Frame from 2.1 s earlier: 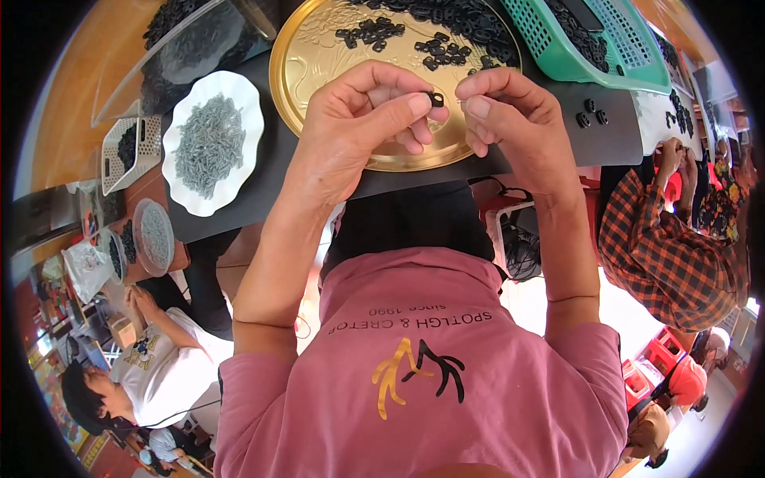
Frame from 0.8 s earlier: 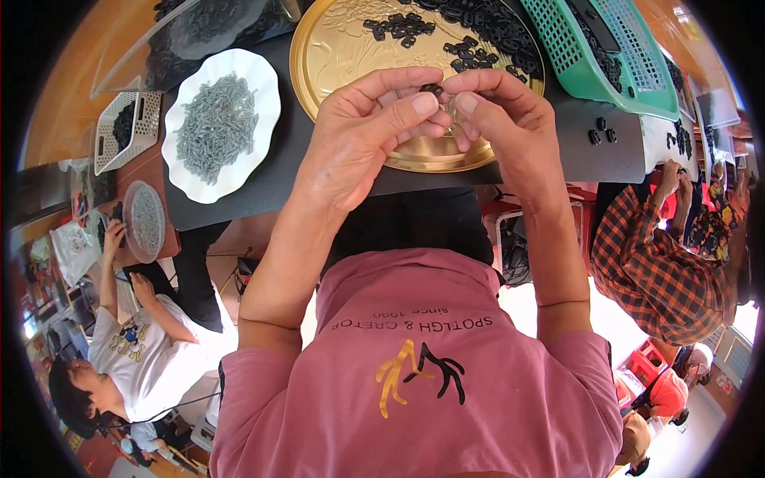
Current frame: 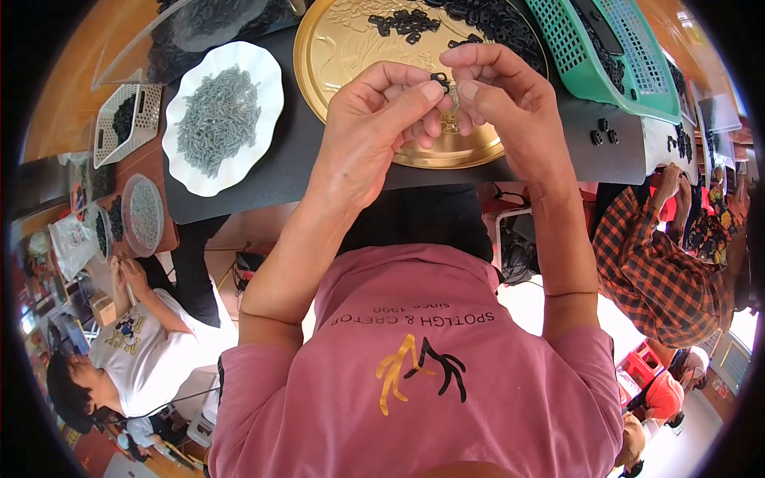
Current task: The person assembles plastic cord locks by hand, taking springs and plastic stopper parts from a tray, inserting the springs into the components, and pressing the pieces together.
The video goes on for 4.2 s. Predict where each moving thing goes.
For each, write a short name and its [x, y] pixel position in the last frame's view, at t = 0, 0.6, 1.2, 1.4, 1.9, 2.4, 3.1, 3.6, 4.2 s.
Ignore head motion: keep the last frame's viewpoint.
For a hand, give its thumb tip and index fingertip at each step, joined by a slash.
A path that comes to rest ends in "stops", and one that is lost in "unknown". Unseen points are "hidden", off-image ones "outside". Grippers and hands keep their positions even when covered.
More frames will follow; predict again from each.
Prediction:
small black plastic cord lock plunger: [440, 82] [446, 92] [444, 95] [446, 96] [446, 97] [443, 90] [430, 88] [440, 101] [440, 112]
left hand: [430, 88]/[433, 81] [437, 97]/[438, 90] [437, 99]/[437, 94] [438, 101]/[438, 96] [440, 101]/[440, 96] [441, 97]/[440, 93] [423, 93]/[423, 91] [435, 106]/[432, 101] [438, 116]/[433, 118]
right hand: [466, 86]/[447, 62] [470, 97]/[447, 64] [469, 97]/[449, 66] [469, 99]/[448, 67] [471, 103]/[448, 68] [459, 94]/[440, 65] [457, 96]/[456, 86] [456, 106]/[460, 111] [456, 117]/[458, 115]

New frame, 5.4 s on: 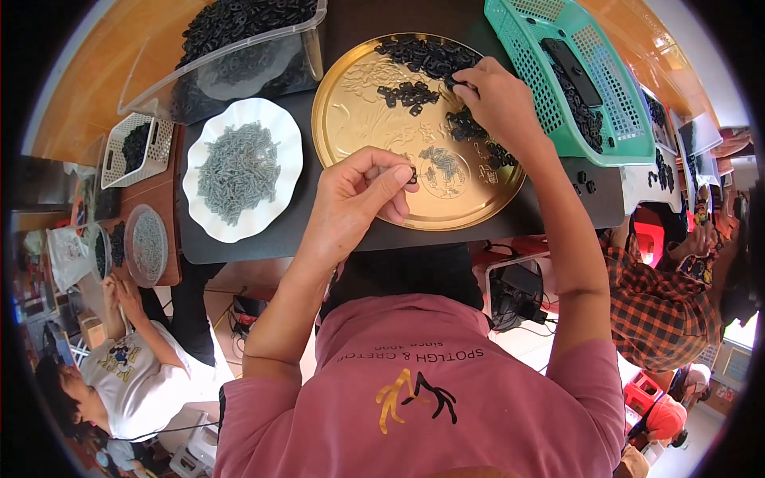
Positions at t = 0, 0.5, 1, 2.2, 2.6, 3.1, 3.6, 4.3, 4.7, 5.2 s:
small black plastic cord lock plunger: [412, 176] [407, 163] [430, 150] [429, 158] [425, 157] [424, 153] [434, 152] [432, 152] [430, 148] [432, 172]
black oval cord lock housing: hidden [470, 78] [446, 118] [445, 140] [445, 138] [452, 141] [452, 142] [440, 145] [435, 141] [434, 163]
left hand: [404, 171]/[409, 171] [400, 165]/[406, 160] [424, 157]/[426, 140] [419, 161]/[425, 148] [415, 159]/[421, 147] [414, 156]/[418, 146] [425, 152]/[428, 147] [425, 153]/[427, 149] [425, 153]/[428, 151] [443, 186]/[440, 146]
right hand: [464, 88]/[464, 78] [458, 79]/[456, 70] [465, 121]/[450, 111] [451, 149]/[445, 130] [455, 153]/[452, 135] [461, 152]/[458, 131] [466, 152]/[457, 129] [455, 156]/[446, 134] [445, 155]/[439, 132] [456, 165]/[442, 126]

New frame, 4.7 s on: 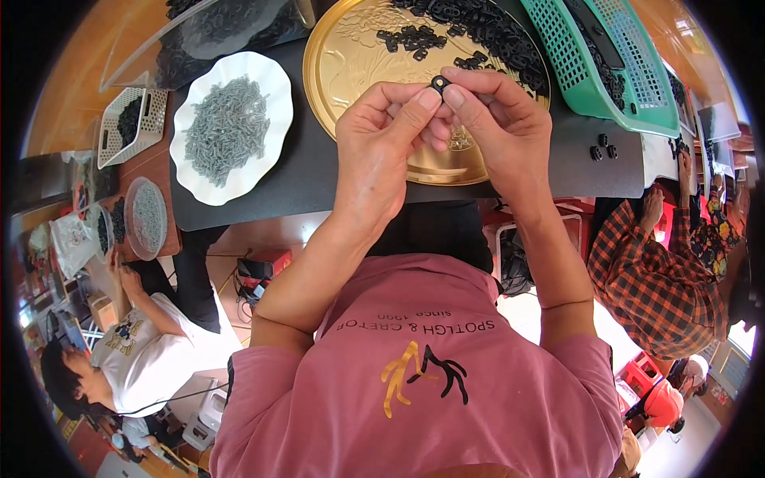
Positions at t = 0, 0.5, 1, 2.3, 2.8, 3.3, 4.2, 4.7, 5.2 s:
small black plastic cord lock plunger: [436, 92] [437, 117] [434, 128] [417, 141] [414, 140] hidden hidden hidden hidden
black oval cord lock housing: [441, 85] [440, 106] [435, 117] [417, 132] [415, 134] hidden hidden hidden hidden
left hand: [429, 98]/[434, 96] [450, 134]/[446, 88] [448, 148]/[442, 105] [425, 155]/[424, 122] [428, 158]/[425, 124] [423, 160]/[416, 110] [385, 145]/[387, 143] [380, 149]/[379, 145] [387, 145]/[388, 142]
right hand: [453, 100]/[447, 75] [466, 108]/[450, 66] [464, 110]/[447, 122] [448, 126]/[428, 143] [445, 133]/[428, 147] [586, 101]/[572, 90] unknown

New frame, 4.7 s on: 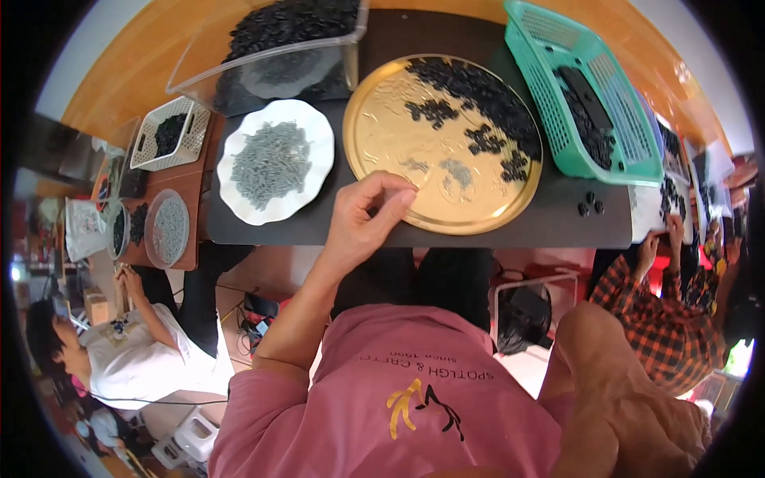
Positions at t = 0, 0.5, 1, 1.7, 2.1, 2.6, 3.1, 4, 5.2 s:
small black plastic cord lock plunger: hidden hidden hidden hidden [493, 119] [492, 117] [495, 117] [486, 161] [473, 244]
left hand: [426, 197]/[425, 194] [433, 195]/[433, 193] [435, 196]/[435, 195] [436, 200]/[436, 198] [434, 198]/[435, 196] [433, 194]/[435, 189] [434, 193]/[436, 192] [478, 174]/[476, 164] [464, 246]/[467, 232]

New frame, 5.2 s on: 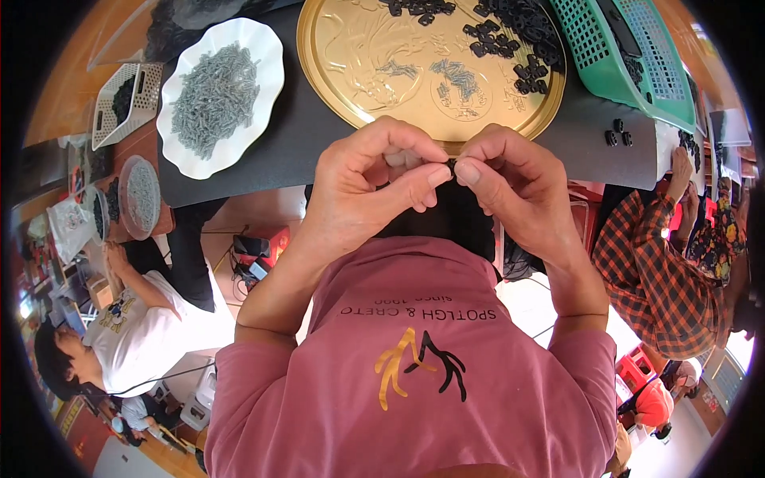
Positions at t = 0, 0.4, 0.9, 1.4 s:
small black plastic cord lock plunger: [451, 167] [425, 164] [394, 145] [414, 114]
tiny metal spring: hidden hidden [464, 112] [492, 92]
left hand: [437, 172]/[439, 152] [416, 165]/[418, 151] [386, 151]/[388, 129] [405, 118]/[410, 100]
right hand: [464, 174]/[462, 172] [489, 150]/[492, 144] [482, 115]/[489, 109] [493, 105]/[503, 97]

